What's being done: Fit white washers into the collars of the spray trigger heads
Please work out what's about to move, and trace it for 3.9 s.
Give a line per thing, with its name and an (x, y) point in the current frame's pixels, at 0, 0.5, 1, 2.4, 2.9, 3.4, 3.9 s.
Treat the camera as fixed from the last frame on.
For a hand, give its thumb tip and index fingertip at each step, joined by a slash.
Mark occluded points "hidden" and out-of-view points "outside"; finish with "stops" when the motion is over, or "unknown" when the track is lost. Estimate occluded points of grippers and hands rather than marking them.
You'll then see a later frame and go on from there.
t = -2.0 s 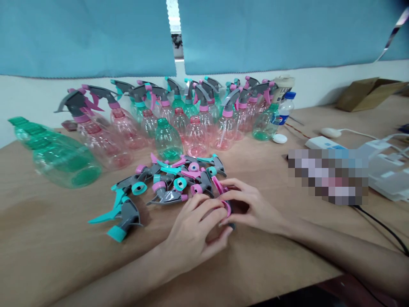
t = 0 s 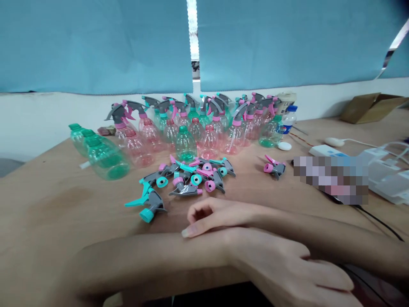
teal and grey spray trigger head: (151, 203) (151, 203) (151, 203) (152, 209) (149, 217) (218, 193) (235, 187)
pile of pink and teal spray trigger heads: (190, 176) (190, 176) (190, 176) (188, 179) (177, 184) (168, 184) (168, 184)
left hand: outside/(315, 288) (327, 306)/(296, 302) (319, 295)/(294, 292) (160, 212)/(151, 199) (155, 220)/(155, 208) (221, 198)/(226, 189) (229, 184)/(242, 183)
right hand: (181, 243)/(185, 236) (187, 252)/(181, 227) (200, 266)/(178, 235) (213, 206)/(209, 169) (187, 215)/(187, 176) (226, 179)/(215, 172) (235, 192)/(231, 185)

